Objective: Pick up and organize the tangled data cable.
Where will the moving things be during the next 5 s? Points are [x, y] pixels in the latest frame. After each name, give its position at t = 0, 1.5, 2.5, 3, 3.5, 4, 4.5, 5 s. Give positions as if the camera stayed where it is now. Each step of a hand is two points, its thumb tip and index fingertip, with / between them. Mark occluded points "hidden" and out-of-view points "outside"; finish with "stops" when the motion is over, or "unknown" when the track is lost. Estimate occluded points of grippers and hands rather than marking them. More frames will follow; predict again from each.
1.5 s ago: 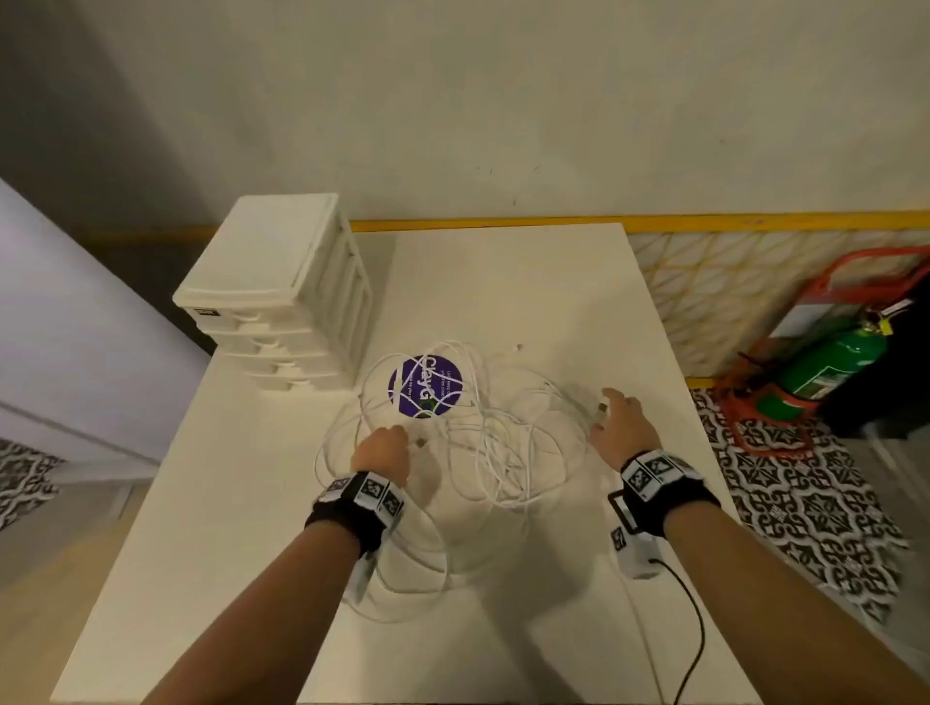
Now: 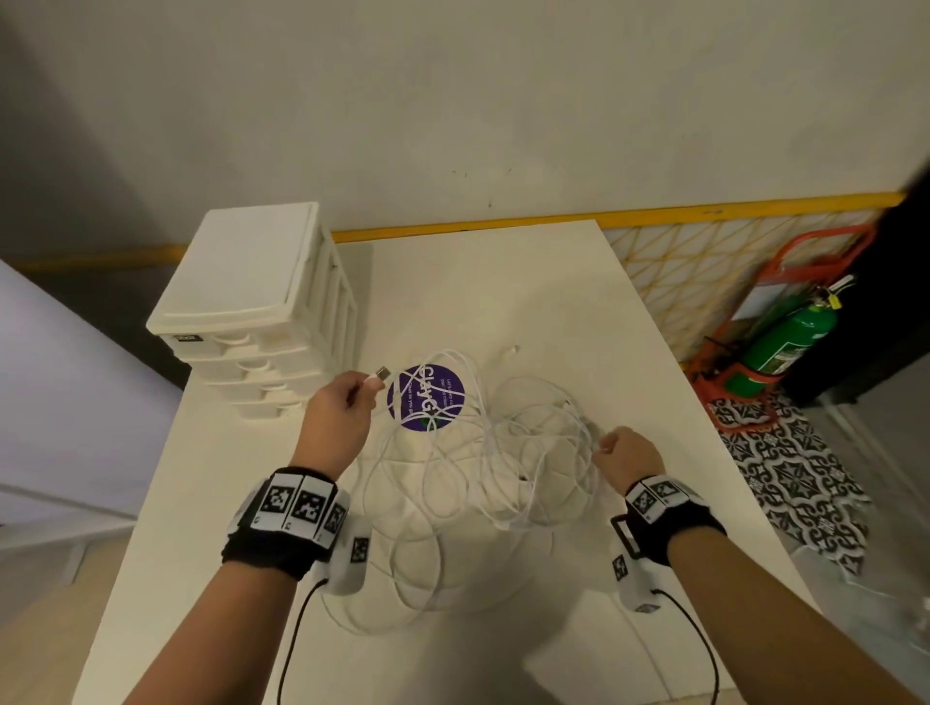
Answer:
tangled white data cables: [477, 462] [483, 459] [473, 463] [476, 461] [466, 462] [459, 461] [456, 451] [468, 443]
left hand: [372, 377]/[379, 388] [447, 376]/[460, 370] [298, 338]/[314, 331] [350, 333]/[368, 349] [292, 426]/[300, 433] [393, 422]/[385, 410] [275, 364]/[286, 373] [295, 397]/[304, 393]
right hand: [597, 451]/[605, 447] [554, 443]/[553, 429] [603, 440]/[606, 438] [545, 434]/[555, 411] [571, 459]/[577, 433] [505, 445]/[513, 423] [543, 445]/[536, 423] [550, 433]/[552, 409]

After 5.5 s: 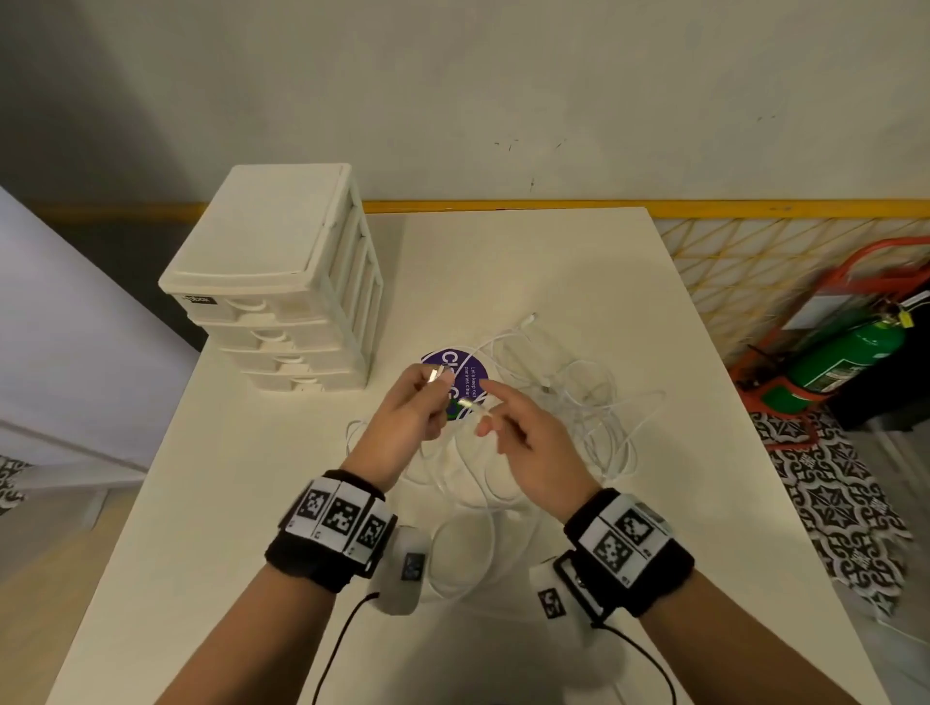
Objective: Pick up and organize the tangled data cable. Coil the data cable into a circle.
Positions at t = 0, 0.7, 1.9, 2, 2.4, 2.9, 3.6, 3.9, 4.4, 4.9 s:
tangled white data cables: [487, 465] [498, 437] [489, 440] [489, 438] [493, 448] [484, 448] [503, 408] [491, 393] [485, 448] [493, 437]
left hand: [449, 374]/[446, 391] [454, 368]/[458, 373] [502, 355]/[489, 341] [488, 352]/[487, 340] [485, 344]/[480, 350] [461, 285]/[460, 310] [377, 206]/[397, 252] [392, 230]/[412, 272] [395, 255]/[431, 293] [411, 300]/[394, 303]
right hand: [497, 419]/[477, 389] [509, 361]/[505, 359] [495, 339]/[479, 314] [503, 336]/[489, 310] [496, 338]/[475, 325] [439, 367]/[438, 340] [518, 416]/[526, 366] [483, 428]/[505, 302] [410, 388]/[400, 322] [467, 354]/[461, 372]

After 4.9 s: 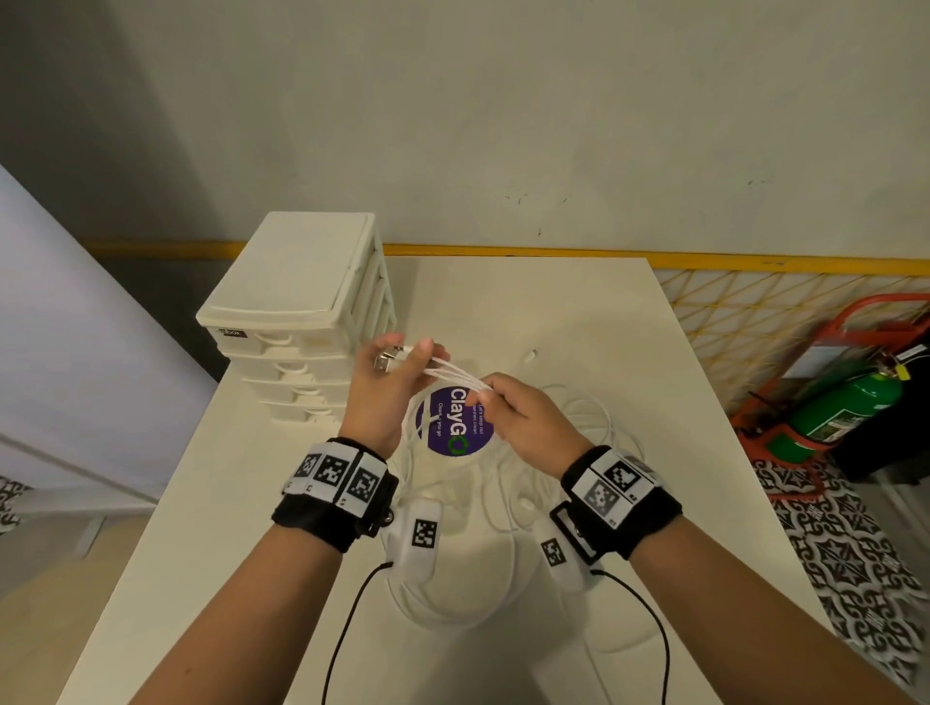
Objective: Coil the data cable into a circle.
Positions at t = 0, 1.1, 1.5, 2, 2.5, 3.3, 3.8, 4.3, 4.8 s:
tangled white data cables: [501, 472] [518, 442] [517, 429] [519, 417] [568, 348] [495, 404] [525, 401] [528, 405] [536, 392]
left hand: [429, 341]/[412, 342] [385, 230]/[401, 282] [460, 268]/[469, 321] [466, 243]/[492, 285] [356, 181]/[398, 207] [350, 158]/[378, 150] [440, 348]/[439, 367] [498, 310]/[504, 355] [415, 298]/[421, 337]
right hand: [479, 393]/[473, 409] [521, 403]/[531, 410] [515, 354]/[505, 364] [482, 342]/[487, 336] [598, 274]/[609, 296] [493, 431]/[514, 443] [541, 382]/[531, 387] [520, 390]/[538, 341] [565, 364]/[579, 328]

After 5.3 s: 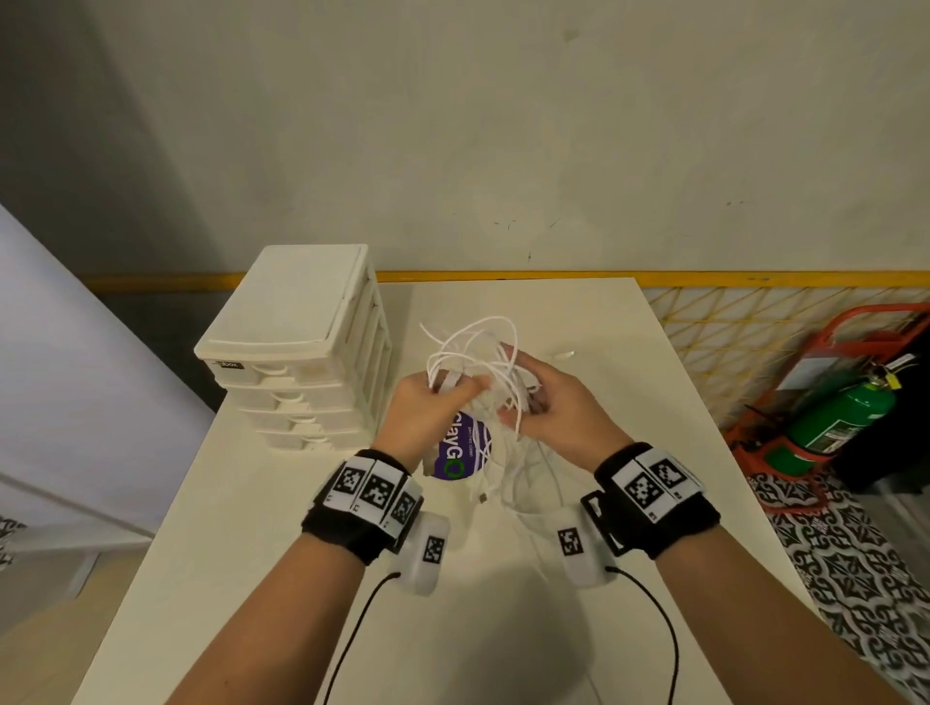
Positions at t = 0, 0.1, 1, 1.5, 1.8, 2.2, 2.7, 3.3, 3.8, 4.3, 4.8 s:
tangled white data cables: [494, 385] [497, 395] [487, 394] [505, 397] [502, 390] [508, 427] [517, 423] [505, 424] [519, 431] [504, 434] [505, 462]
left hand: [484, 379]/[477, 393] [442, 362]/[446, 378] [445, 325]/[455, 350] [402, 344]/[407, 372] [467, 367]/[449, 391] [402, 354]/[394, 372] [386, 351]/[370, 369] [471, 362]/[454, 380] [470, 429]/[441, 459] [410, 294]/[434, 316] [421, 303]/[438, 318]
right hand: [500, 414]/[496, 348] [513, 444]/[496, 366] [468, 413]/[465, 394] [521, 393]/[516, 369] [514, 378]/[508, 341] [537, 438]/[556, 438] [583, 388]/[643, 362] [503, 366]/[473, 364] [560, 360]/[557, 367] [509, 435]/[506, 445] [492, 467]/[468, 434]

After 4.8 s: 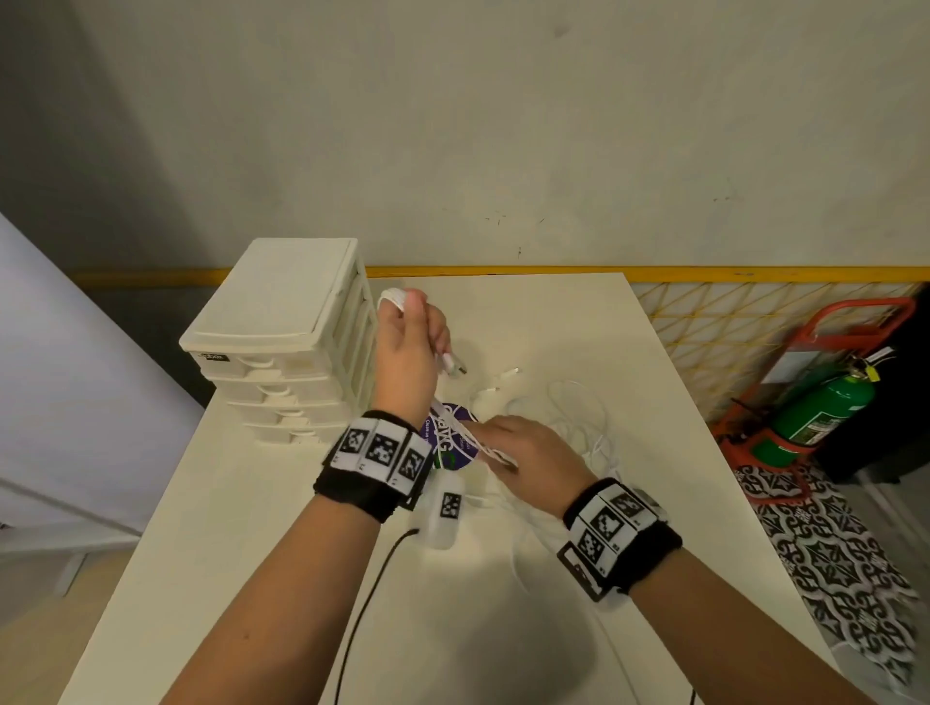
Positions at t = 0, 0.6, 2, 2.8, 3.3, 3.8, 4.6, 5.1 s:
tangled white data cables: [494, 451] [513, 457] [487, 437] [493, 426] [497, 434] [490, 444] [487, 434] [487, 428]
left hand: [411, 294]/[428, 309] [505, 423]/[475, 423] [423, 342]/[419, 376] [351, 312]/[348, 357] [426, 313]/[412, 357] [463, 322]/[439, 365] [472, 385]/[446, 408] [379, 365]/[378, 403]
right hand: [482, 457]/[457, 424] [522, 403]/[518, 408] [532, 370]/[524, 373] [640, 413]/[620, 423] [627, 410]/[655, 390] [514, 417]/[508, 402] [508, 382]/[520, 381] [635, 364]/[624, 353]

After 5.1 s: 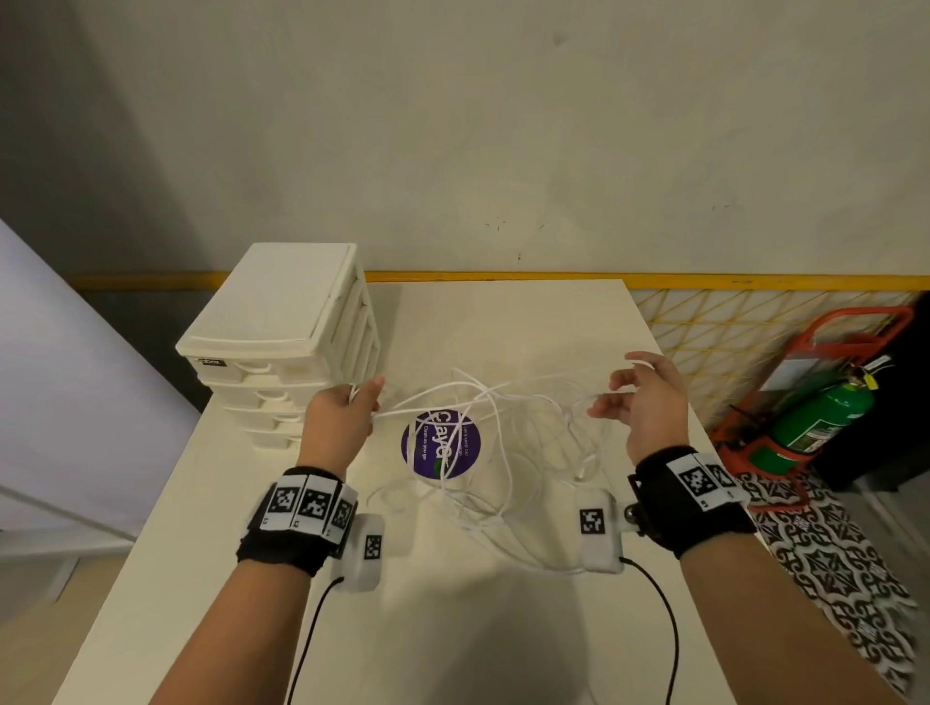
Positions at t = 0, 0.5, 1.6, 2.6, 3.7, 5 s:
tangled white data cables: [487, 436] [494, 454] [491, 446] [494, 443] [479, 439] [500, 454]
left hand: [378, 372]/[377, 410] [441, 366]/[433, 403] [371, 328]/[381, 368] [502, 417]/[482, 444] [358, 351]/[356, 373] [405, 366]/[405, 394]
right hand: [636, 373]/[624, 361] [545, 391]/[532, 329] [519, 469]/[523, 458] [520, 381]/[511, 409] [687, 412]/[687, 424] [658, 422]/[662, 394]

